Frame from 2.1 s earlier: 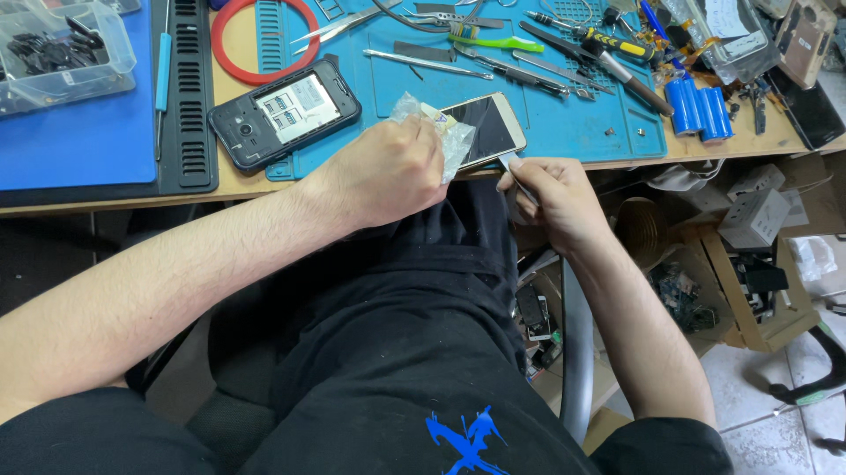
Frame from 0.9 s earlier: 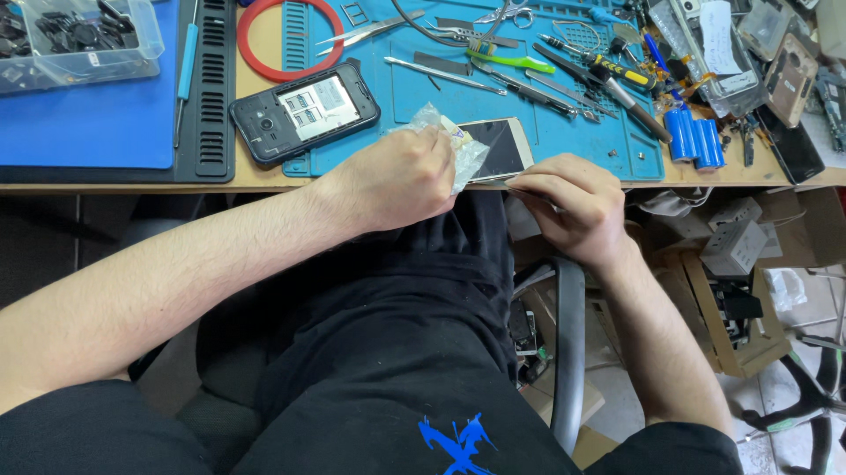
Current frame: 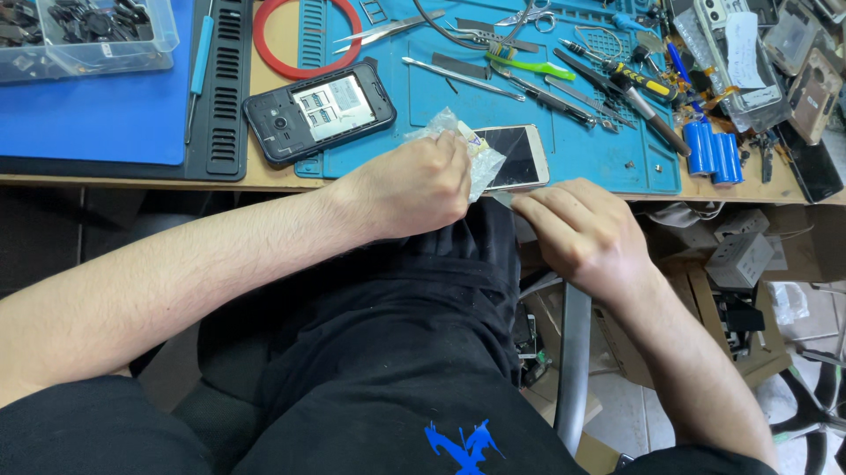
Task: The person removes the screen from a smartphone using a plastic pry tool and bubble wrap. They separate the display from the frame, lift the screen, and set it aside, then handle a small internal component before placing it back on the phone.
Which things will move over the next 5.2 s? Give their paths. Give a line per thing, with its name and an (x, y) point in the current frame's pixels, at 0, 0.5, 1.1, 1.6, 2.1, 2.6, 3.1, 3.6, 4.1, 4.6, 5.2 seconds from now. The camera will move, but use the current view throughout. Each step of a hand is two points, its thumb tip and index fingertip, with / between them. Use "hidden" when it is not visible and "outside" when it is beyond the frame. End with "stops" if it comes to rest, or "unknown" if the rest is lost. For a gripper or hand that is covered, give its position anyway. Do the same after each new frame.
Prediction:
flat silver pry blade: (508, 201) (497, 199) (503, 217) (541, 193) (543, 194) (486, 211) (489, 215) (531, 203) (538, 206) (537, 199) (549, 198)
left hand: (459, 185)/(457, 163) (457, 182)/(454, 162) (468, 198)/(456, 162) (463, 194)/(453, 157) (463, 190)/(461, 155) (460, 190)/(461, 156) (473, 188)/(468, 156) (459, 201)/(465, 157) (453, 198)/(464, 165) (444, 200)/(463, 168) (435, 197)/(460, 170)
right hand: (527, 205)/(516, 206) (506, 213)/(500, 201) (498, 198)/(479, 216) (543, 189)/(533, 220) (542, 191)/(538, 223) (482, 202)/(479, 237) (488, 199)/(485, 228) (534, 198)/(520, 222) (541, 196)/(525, 219) (540, 193)/(530, 218) (552, 194)/(544, 223)

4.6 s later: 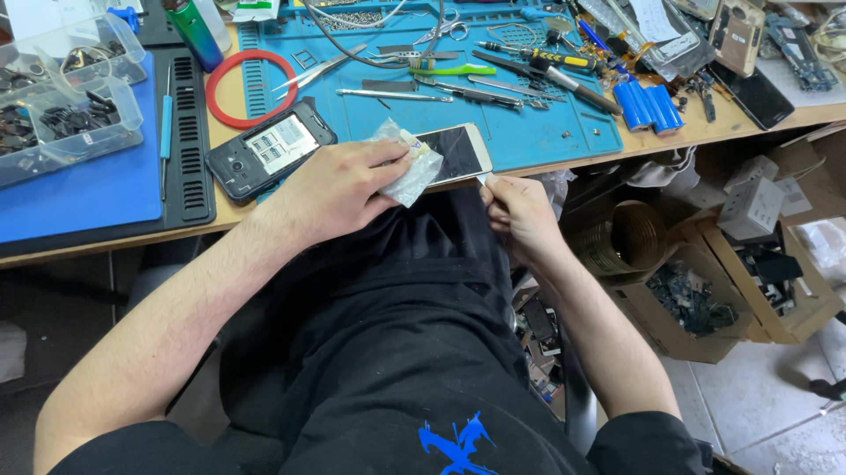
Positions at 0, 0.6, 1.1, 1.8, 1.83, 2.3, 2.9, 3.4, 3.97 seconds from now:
bubble wrap piece: (406, 162) (405, 163) (427, 165) stops
white-gold smartphone screen: (439, 157) (437, 159) (436, 154) (427, 156) stops
smartphone frame with metal plate: (440, 164) (438, 165) (436, 159) (427, 161) stops
flat silver pry blade: (486, 183) (494, 179) (477, 202) (465, 206) (465, 206) (469, 203) (468, 204) (468, 201) (474, 197)
left hand: (397, 201)/(405, 169) (388, 200)/(403, 172) (416, 210)/(433, 164) (413, 172)/(443, 160) stops
right hand: (488, 178)/(484, 202) (495, 176)/(495, 203) (483, 204)/(463, 220) (465, 208)/(458, 235) (464, 207)/(458, 233) (466, 206)/(464, 228) (466, 202)/(458, 227) (466, 200)/(463, 224) (470, 200)/(471, 221)

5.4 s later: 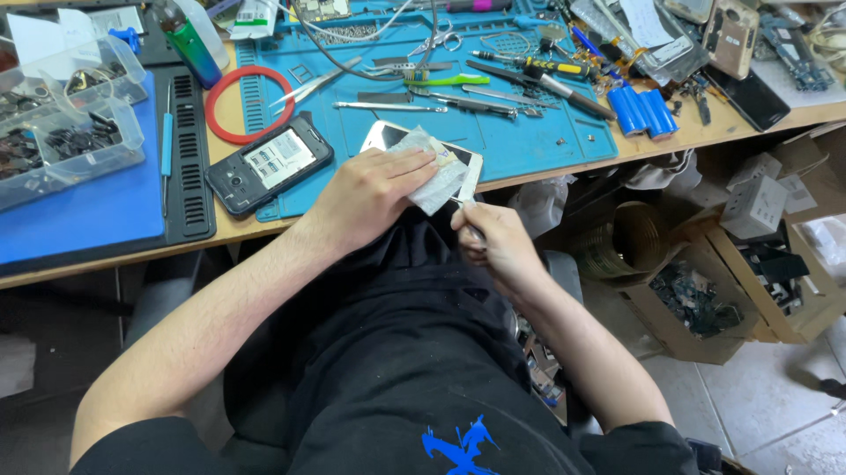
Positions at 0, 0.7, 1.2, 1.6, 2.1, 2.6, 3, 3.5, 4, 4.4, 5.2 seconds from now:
bubble wrap piece: (431, 172) (443, 156) (441, 156) (441, 158) (439, 157) (441, 155) (440, 156) (444, 154) stops
white-gold smartphone screen: (422, 160) (459, 162) (460, 163) (458, 161) (457, 160) (460, 159) (458, 162) (463, 161) stops
smartphone frame with metal plate: (422, 165) (460, 169) (460, 169) (458, 168) (456, 166) (459, 165) (458, 168) (464, 167) stops
flat silver pry blade: (467, 211) (514, 188) (525, 195) stops
thin metal spudger: hidden hidden hidden (476, 98) (508, 65) (545, 182) (525, 177) (512, 201) (496, 205) stops
left hand: (415, 183)/(437, 167) (431, 188)/(454, 155) (432, 190)/(454, 155) (431, 195)/(448, 153) (427, 192)/(446, 148) (428, 191)/(449, 149) (427, 194)/(448, 153) (437, 187)/(452, 150) (438, 187)/(455, 155) (434, 189)/(450, 155) (460, 190)/(453, 152)
right hand: (464, 202)/(453, 224) (526, 201)/(515, 189) (514, 145)/(517, 141) (466, 100)/(469, 90) (507, 64)/(514, 57) (578, 182)/(588, 195) (567, 167)/(568, 180) (538, 241)/(524, 212) (502, 237)/(497, 217) (503, 238)/(495, 214) (503, 230)/(495, 215)

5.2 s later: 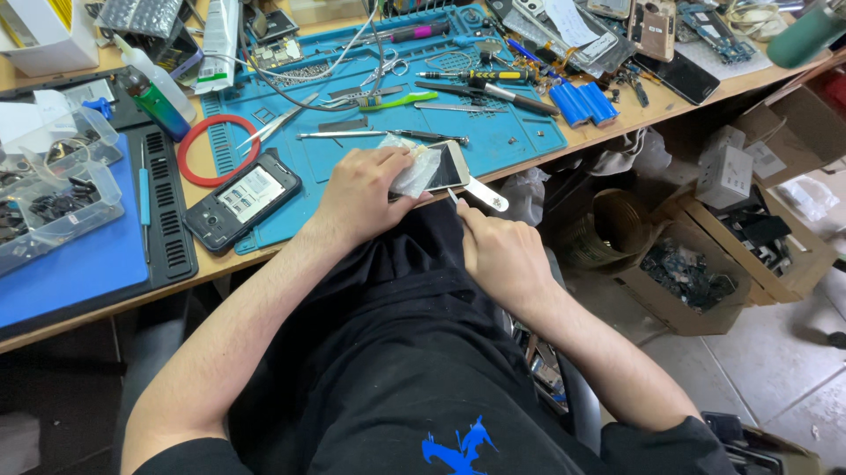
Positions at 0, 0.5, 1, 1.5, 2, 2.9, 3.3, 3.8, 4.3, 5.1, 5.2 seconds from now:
white-gold smartphone screen: (426, 172) (429, 161) (427, 160) (427, 161) (429, 168) (417, 165) (427, 169) (426, 169) (408, 164) (419, 160) (425, 162)
thin metal spudger: (456, 201) (455, 176) (453, 174) (461, 173) (467, 185) (468, 186) (469, 187) (438, 187) (438, 181) (439, 173) (444, 184)
left hand: (425, 197)/(412, 162) (431, 193)/(413, 160) (433, 191)/(412, 157) (433, 199)/(413, 157) (430, 198)/(411, 158) (431, 194)/(408, 155) (421, 202)/(410, 152) (420, 203)/(418, 150) (423, 206)/(413, 145) (414, 187)/(417, 157) (415, 188)/(416, 159)
right hand: (468, 227)/(460, 214) (479, 186)/(472, 194) (475, 179)/(469, 180) (474, 169)/(468, 170) (471, 203)/(471, 193) (458, 142)/(463, 150) (483, 202)/(490, 194) (462, 195)/(454, 192) (448, 156)/(454, 150) (468, 176)/(467, 182) (470, 197)/(470, 200)

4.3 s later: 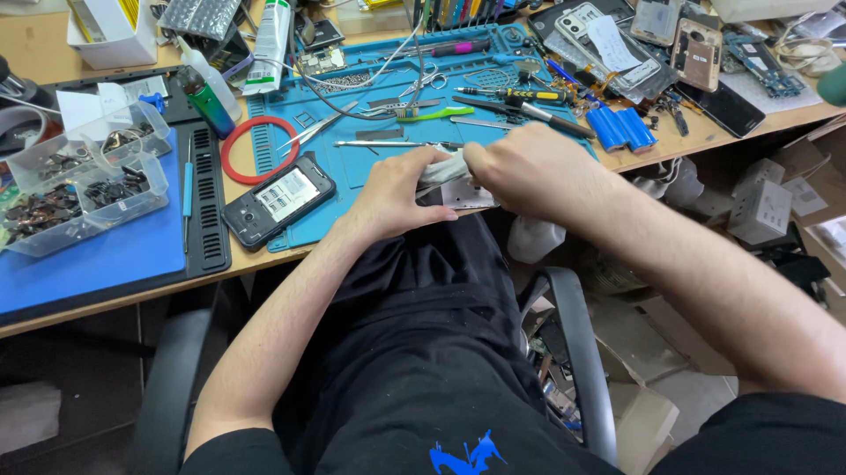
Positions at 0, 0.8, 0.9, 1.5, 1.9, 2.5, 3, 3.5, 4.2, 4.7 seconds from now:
bubble wrap piece: (446, 166) (446, 169) (452, 171) (464, 169) (488, 165) (485, 159) (438, 103) (325, 148) (257, 209) (320, 85)
white-gold smartphone screen: (443, 178) (455, 175) (460, 177) (466, 175) (455, 177) (465, 166) (417, 139) (354, 160) (333, 190) (338, 203)
thin metal spudger: (473, 197) (474, 189) (477, 201) (498, 208) (498, 207) (493, 203) (484, 196) stops
left hand: (455, 220)/(450, 160) (450, 201)/(454, 172) (449, 202)/(452, 174) (473, 207)/(457, 154) (476, 181)/(472, 176) (465, 154)/(469, 158) (435, 133)/(414, 129) (347, 157)/(312, 163) (272, 192)/(247, 202) (321, 123)/(305, 57)
right hand: (485, 174)/(492, 169) (503, 195)/(502, 201) (503, 215)/(503, 218) (508, 223)/(515, 226) (506, 222)/(513, 226) (504, 219)/(512, 222) (501, 218)/(509, 226) (502, 217)/(510, 224) stops

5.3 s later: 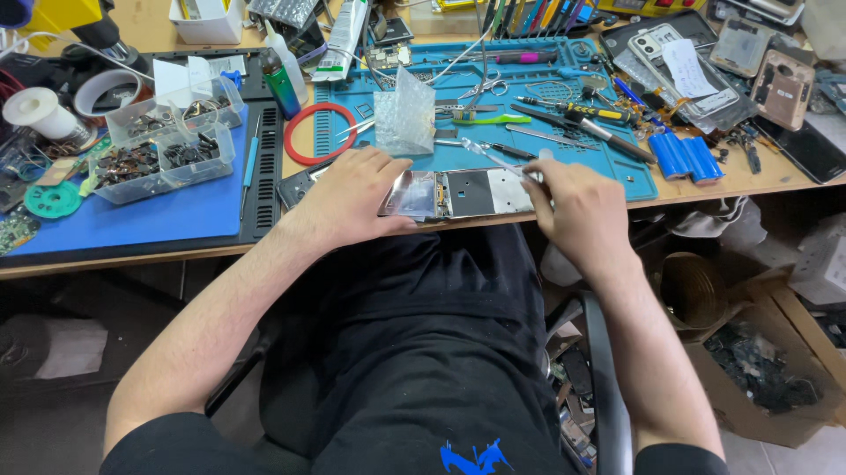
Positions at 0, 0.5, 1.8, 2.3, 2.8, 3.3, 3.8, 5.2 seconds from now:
white-gold smartphone screen: (397, 195) (399, 194) (369, 198) (351, 145) (411, 148) (412, 147) (431, 157) (439, 163)
smartphone frame with metal plate: (489, 193) (486, 192) (462, 188) (459, 171) (471, 168) stops
thin metal spudger: (505, 165) (457, 145) hidden hidden hidden hidden hidden hidden
left hand: (412, 228)/(406, 165) (413, 232)/(410, 167) (377, 226)/(344, 197) (362, 187)/(355, 118) (426, 128)/(413, 116) (445, 163)/(413, 129) (423, 162)/(406, 132) (422, 174)/(445, 163)
right hand: (532, 181)/(532, 170) (464, 224)/(468, 162) (464, 222)/(449, 165) (459, 202)/(453, 137) (421, 225)/(427, 174) (436, 205)/(432, 185) (459, 192)/(451, 197) (527, 173)/(503, 186)

